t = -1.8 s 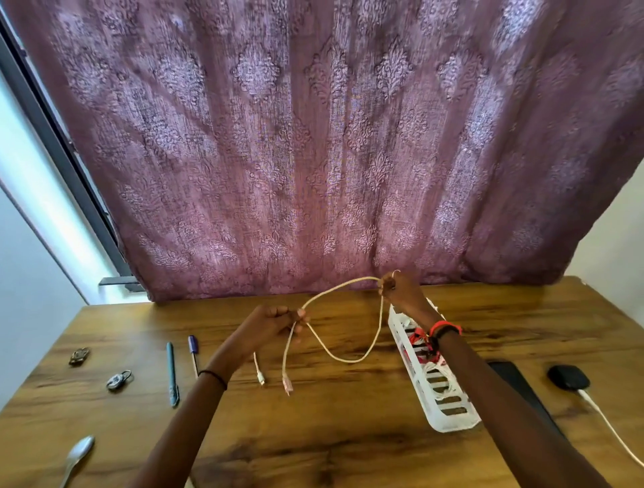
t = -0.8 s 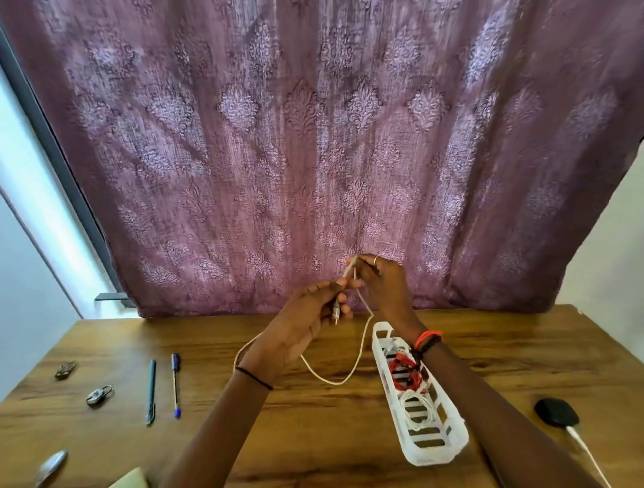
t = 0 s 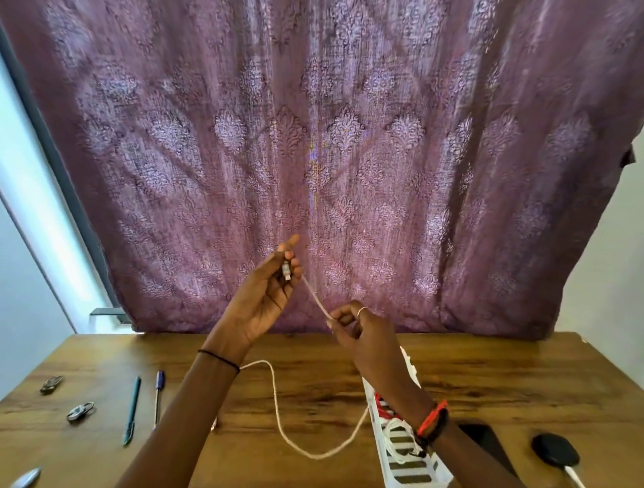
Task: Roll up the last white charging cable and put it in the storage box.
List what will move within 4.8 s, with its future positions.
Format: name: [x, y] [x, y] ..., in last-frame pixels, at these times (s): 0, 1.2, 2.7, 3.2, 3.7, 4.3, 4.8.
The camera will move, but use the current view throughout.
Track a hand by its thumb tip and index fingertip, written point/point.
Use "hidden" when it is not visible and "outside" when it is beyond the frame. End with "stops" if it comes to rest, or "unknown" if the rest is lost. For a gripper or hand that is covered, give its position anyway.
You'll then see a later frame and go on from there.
white charging cable: [332, 451] [343, 419] [310, 282] [289, 269] [290, 261] [280, 267] [283, 241]
left hand: [285, 251]/[299, 239] [301, 277]/[317, 290] [299, 262]/[304, 261] [283, 264]/[301, 274] [271, 244]/[289, 239] [274, 242]/[287, 233] [283, 252]/[290, 254]
right hand: [328, 321]/[330, 320] [321, 275]/[310, 268] [309, 286]/[305, 285] [304, 261]/[298, 254] [293, 249]/[289, 240] [288, 281]/[283, 276] [288, 290]/[287, 294]

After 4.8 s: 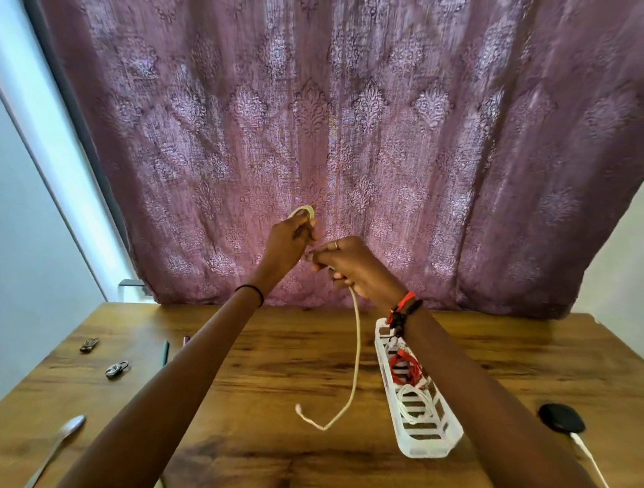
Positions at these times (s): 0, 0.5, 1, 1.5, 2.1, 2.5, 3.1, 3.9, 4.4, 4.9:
white charging cable: [307, 212] [313, 227] [322, 228] [318, 227] [310, 204] [316, 216] [325, 259] [329, 287] [336, 290] [336, 304]
left hand: [306, 224]/[312, 226] [313, 231]/[321, 228] [313, 221]/[336, 223] [305, 211]/[330, 208] [313, 203]/[322, 192] [320, 228]/[321, 238] [323, 255]/[331, 265] [324, 280]/[341, 286] [329, 286]/[350, 294] [327, 290]/[346, 295]
right hand: [312, 258]/[310, 263] [341, 229]/[336, 229] [337, 213]/[333, 209] [332, 230]/[329, 226] [317, 254]/[313, 256] [344, 244]/[334, 242] [341, 250]/[333, 245] [341, 274]/[335, 258] [343, 299]/[345, 272] [343, 299]/[346, 289]

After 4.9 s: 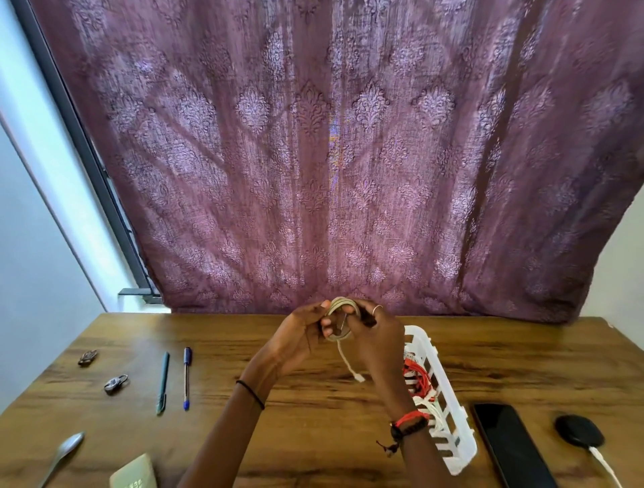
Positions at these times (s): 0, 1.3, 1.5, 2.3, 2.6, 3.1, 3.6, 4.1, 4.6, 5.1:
left hand: [331, 302]/[351, 307] [326, 304]/[336, 305] [324, 299]/[331, 297] [315, 305]/[326, 302] [316, 306]/[328, 303] [333, 305]/[346, 301] [328, 320]/[333, 318] [336, 316]/[344, 315] [331, 303]/[335, 306] [323, 307]/[330, 307]
right hand: [348, 310]/[351, 299] [346, 308]/[340, 301] [352, 311]/[358, 306] [351, 319]/[347, 319] [359, 312]/[354, 310] [348, 306]/[357, 305] [347, 328]/[348, 315] [352, 324]/[352, 308] [342, 318]/[344, 322] [351, 311]/[350, 314]

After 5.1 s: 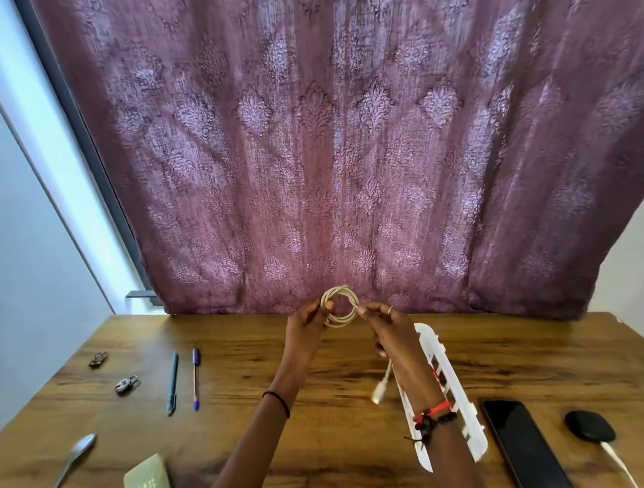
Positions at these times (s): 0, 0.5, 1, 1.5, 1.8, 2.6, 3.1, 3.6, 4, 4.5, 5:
white charging cable: [340, 305] [349, 305] [353, 312] [346, 317] [350, 319] [351, 310] [346, 320] [339, 318] [346, 337] [337, 330] [342, 322]
left hand: [331, 305]/[338, 305] [343, 307]/[350, 306] [349, 318]/[359, 317] [338, 323]/[347, 319] [343, 325]/[346, 315] [345, 321]/[342, 319] [342, 344]/[356, 332] [335, 336]/[343, 327] [346, 309]/[362, 329] [330, 327]/[338, 320] [334, 322]/[342, 312]
right hand: [359, 308]/[358, 312] [373, 309]/[375, 315] [364, 311]/[359, 319] [348, 322]/[340, 324] [355, 325]/[347, 323] [363, 315]/[366, 308] [362, 317]/[359, 305] [360, 321]/[365, 327] [363, 327]/[356, 324] [359, 321]/[352, 315] [348, 322]/[356, 311]

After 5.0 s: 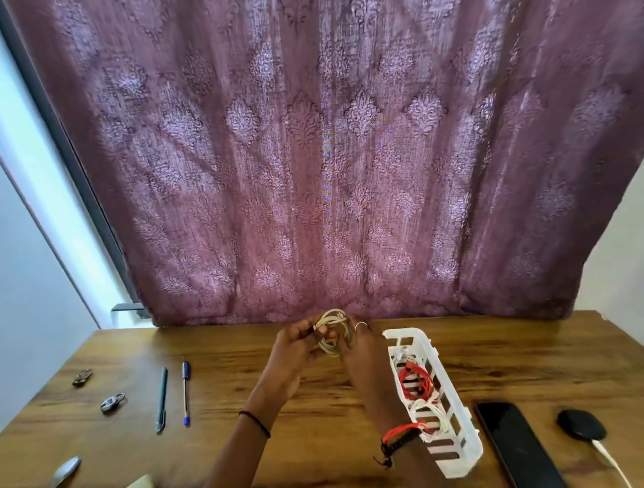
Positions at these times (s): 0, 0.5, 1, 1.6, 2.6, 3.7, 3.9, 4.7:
white charging cable: [334, 330] [331, 335] [328, 326] [334, 323] [333, 320] [348, 331] [379, 340] [420, 420]
left hand: [326, 330]/[334, 320] [316, 335]/[322, 321] [310, 329]/[320, 311] [313, 323]/[317, 306] [316, 334]/[327, 320] [342, 338]/[345, 334] [376, 350]/[380, 350] [413, 389]/[405, 376]
right hand: [340, 330]/[349, 318] [336, 332]/[346, 316] [331, 329]/[342, 314] [331, 331]/[329, 330] [335, 324]/[349, 308] [367, 334]/[366, 327] [400, 347]/[401, 342] [451, 404]/[449, 399]

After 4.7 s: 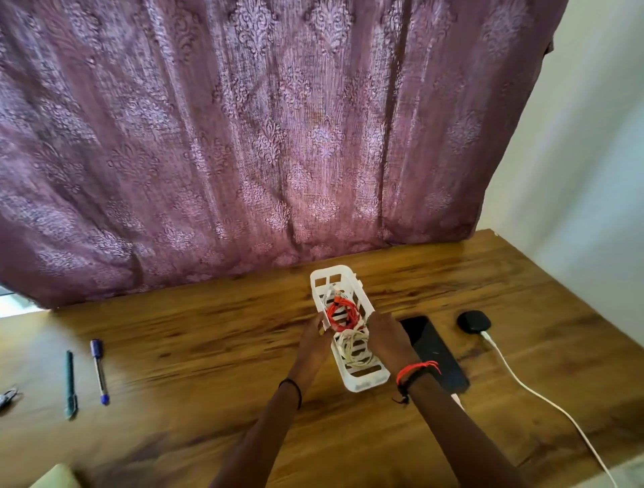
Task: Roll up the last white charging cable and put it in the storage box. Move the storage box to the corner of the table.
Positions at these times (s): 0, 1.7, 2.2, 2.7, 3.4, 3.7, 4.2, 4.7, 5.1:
white charging cable: [353, 344] outside stops
white slotted plastic storage box: [347, 327] [358, 330] [446, 404] [605, 406] [640, 301] [603, 277] [578, 244] [564, 227] [569, 229]
right hand: [373, 327]/[372, 323] [373, 316]/[365, 308] [438, 351]/[423, 343] [553, 356]/[539, 352] [584, 293]/[578, 285] [560, 274]/[549, 268] [550, 246]/[539, 244] [541, 251]/[527, 245] [540, 252]/[530, 251]

